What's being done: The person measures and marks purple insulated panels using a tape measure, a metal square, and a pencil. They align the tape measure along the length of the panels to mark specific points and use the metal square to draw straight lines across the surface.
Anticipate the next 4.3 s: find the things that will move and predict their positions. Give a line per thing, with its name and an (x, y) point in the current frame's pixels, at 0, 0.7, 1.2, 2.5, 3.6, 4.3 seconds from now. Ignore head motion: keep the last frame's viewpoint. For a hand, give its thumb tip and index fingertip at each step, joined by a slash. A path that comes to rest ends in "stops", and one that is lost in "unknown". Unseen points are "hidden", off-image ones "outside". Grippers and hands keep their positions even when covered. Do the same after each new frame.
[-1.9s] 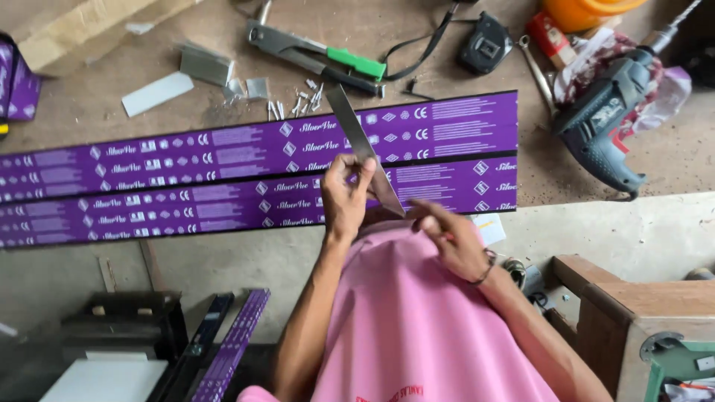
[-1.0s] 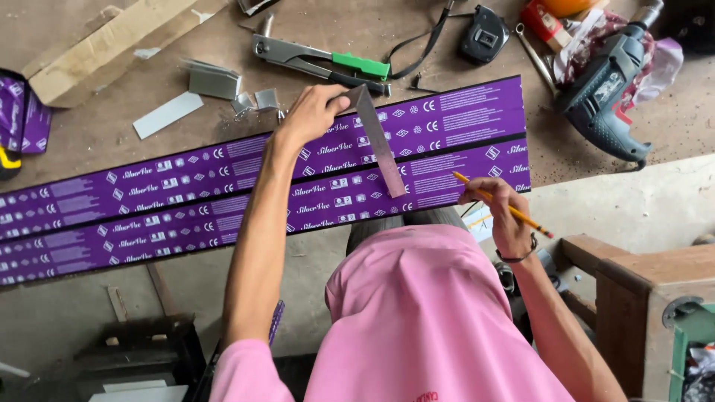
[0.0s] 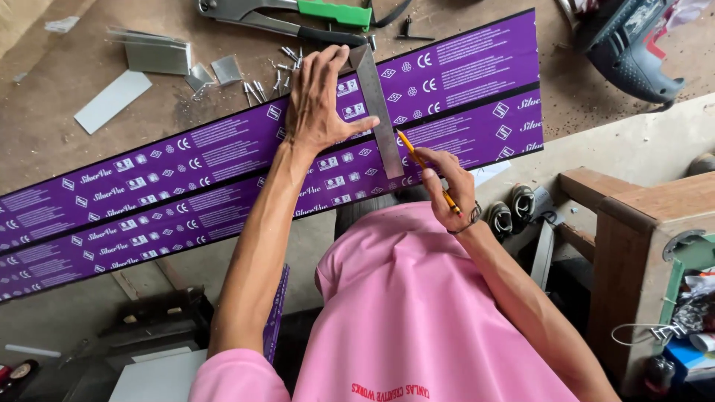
yellow pencil: (428, 171) (426, 170) (422, 169) (404, 118) (432, 138) (429, 161)
right hand: (426, 170)/(417, 153) (424, 171)/(418, 152) (418, 170)/(413, 149) (395, 112)/(387, 91) (421, 128)/(411, 109) (421, 151)/(404, 144)

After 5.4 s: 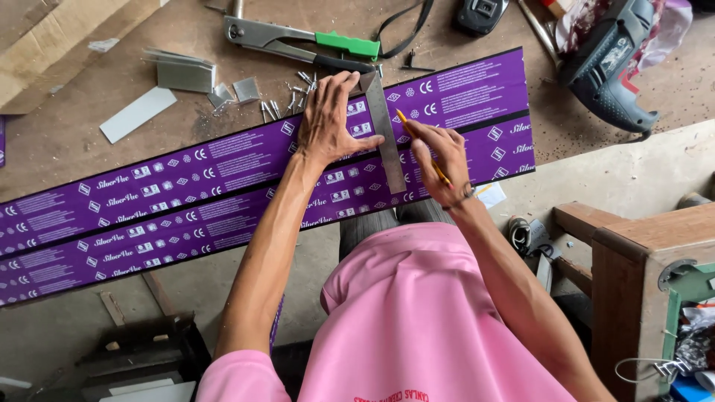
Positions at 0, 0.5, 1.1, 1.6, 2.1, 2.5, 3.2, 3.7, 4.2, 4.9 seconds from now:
metal try square: (383, 125) (382, 125) (383, 125) (383, 125) (377, 128) (399, 115) (409, 118) stops
yellow pencil: (425, 150) (411, 145) (415, 148) (425, 185) (484, 172) (487, 188) (457, 172) (458, 171) (447, 137) (440, 121)
left hand: (386, 139)/(356, 75) (386, 141)/(356, 75) (387, 139)/(357, 75) (386, 139)/(357, 76) (360, 101)/(354, 71) (384, 84)/(378, 55) (412, 112)/(385, 61) (415, 121)/(389, 59) stops
right hand: (415, 142)/(405, 124) (404, 139)/(397, 118) (408, 141)/(398, 121) (421, 180)/(407, 163) (475, 167)/(472, 145) (485, 181)/(468, 165) (454, 172)/(447, 155) (456, 170)/(449, 155) (442, 133)/(436, 116) (434, 114)/(427, 100)

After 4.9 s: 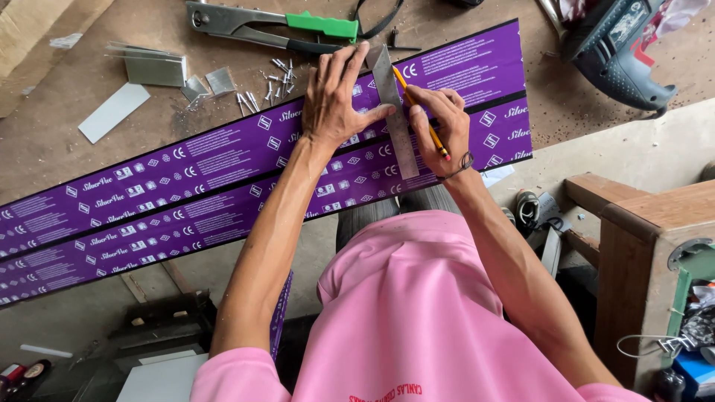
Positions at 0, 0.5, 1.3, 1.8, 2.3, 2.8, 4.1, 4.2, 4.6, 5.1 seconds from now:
metal try square: (393, 105) (393, 105) (394, 107) (393, 106) (392, 107) (393, 106) (367, 156) (381, 166) (356, 175) (371, 178)
yellow pencil: (421, 113) (426, 139) (427, 136) (421, 114) (426, 134) (448, 166) hidden hidden (462, 235) (482, 213)
left hand: (398, 109)/(365, 43) (397, 110)/(363, 44) (398, 110)/(364, 44) (398, 110)/(363, 43) (397, 110)/(363, 45) (396, 112)/(364, 45) (367, 210)/(371, 209) (384, 225)/(381, 226) (379, 237)/(346, 191) (346, 195)/(360, 170)
right hand: (414, 106)/(407, 90) (422, 133)/(413, 118) (421, 132)/(414, 116) (415, 107)/(405, 91) (421, 127)/(411, 111) (443, 156)/(429, 146) (409, 233)/(390, 215) (393, 225)/(392, 233) (480, 210)/(432, 209) (470, 198)/(461, 172)

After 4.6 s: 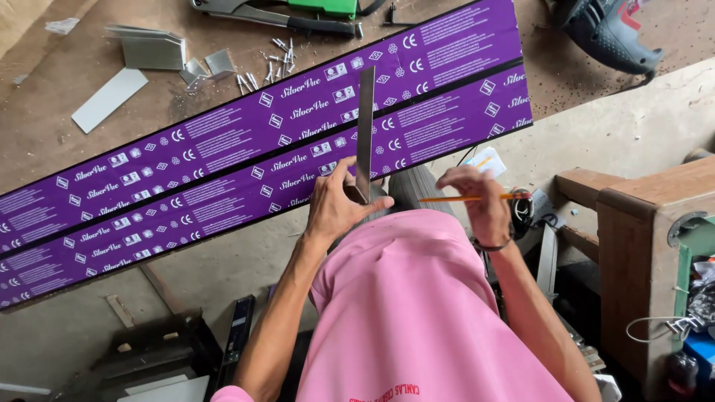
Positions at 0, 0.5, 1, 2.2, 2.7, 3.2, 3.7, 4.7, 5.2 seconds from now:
metal try square: (364, 143) (378, 150) (373, 146) (362, 152) (363, 151) (364, 150) (378, 146) stops
yellow pencil: (475, 198) (495, 168) (504, 171) (483, 148) (480, 148) (483, 146) (493, 142) stops
left hand: (390, 204)/(354, 162) (353, 169)/(366, 142) (354, 163)/(367, 138) (341, 169)/(354, 139) (341, 169)/(355, 139) (343, 169)/(354, 138) (356, 165)/(369, 134) stops
right hand: (492, 169)/(442, 175) (483, 152)/(471, 131) (467, 146)/(463, 131) (441, 144)/(435, 141) (441, 143)/(432, 142) (446, 141)/(435, 141) (454, 137)/(444, 137) (455, 138)/(443, 140) (446, 140)/(439, 140)

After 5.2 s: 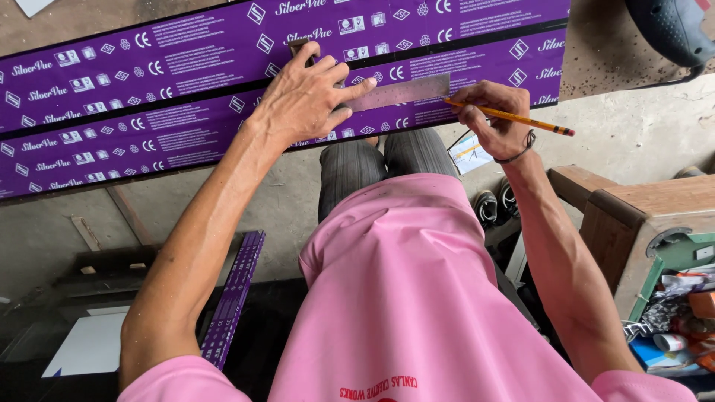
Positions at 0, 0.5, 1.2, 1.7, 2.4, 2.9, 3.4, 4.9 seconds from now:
metal try square: (382, 96) (383, 95) (384, 95) (383, 96) (383, 96) (382, 96) (402, 84) (389, 77)
yellow pencil: (509, 116) (503, 117) (494, 118) (493, 119) (495, 119) (496, 118) hidden (433, 112)
left hand: (352, 113)/(374, 81) (352, 113)/(374, 79) (352, 114)/(374, 80) (351, 114)/(375, 80) (352, 115)/(374, 81) (351, 115)/(375, 82) (389, 124)/(389, 113) (379, 152)/(398, 109)
right hand: (461, 101)/(452, 101) (471, 102)/(458, 107) (467, 106)/(452, 107) (464, 103)/(450, 106) (461, 104)/(451, 110) (462, 104)/(449, 110) (400, 159)/(396, 180) (428, 109)/(421, 88)

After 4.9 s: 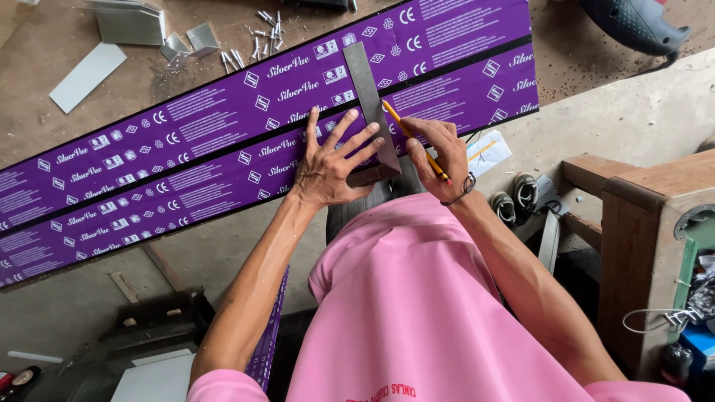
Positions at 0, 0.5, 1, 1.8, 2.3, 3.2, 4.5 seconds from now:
metal try square: (373, 113) (373, 112) (372, 112) (374, 112) (376, 113) (403, 104) (408, 102)
yellow pencil: (416, 141) (431, 178) (410, 145) (429, 175) (413, 140) (468, 156) (459, 170)
left hand: (376, 180)/(386, 140) (375, 177)/(386, 140) (376, 180)/(385, 140) (376, 178)/(386, 140) (377, 179)/(388, 140) (406, 171)/(418, 132) (411, 167)/(421, 130)
right hand: (410, 139)/(401, 121) (421, 170)/(416, 172) (405, 144)/(395, 125) (420, 171)/(409, 161) (409, 139)/(396, 122) (467, 149)/(447, 131) (456, 162)/(445, 151)

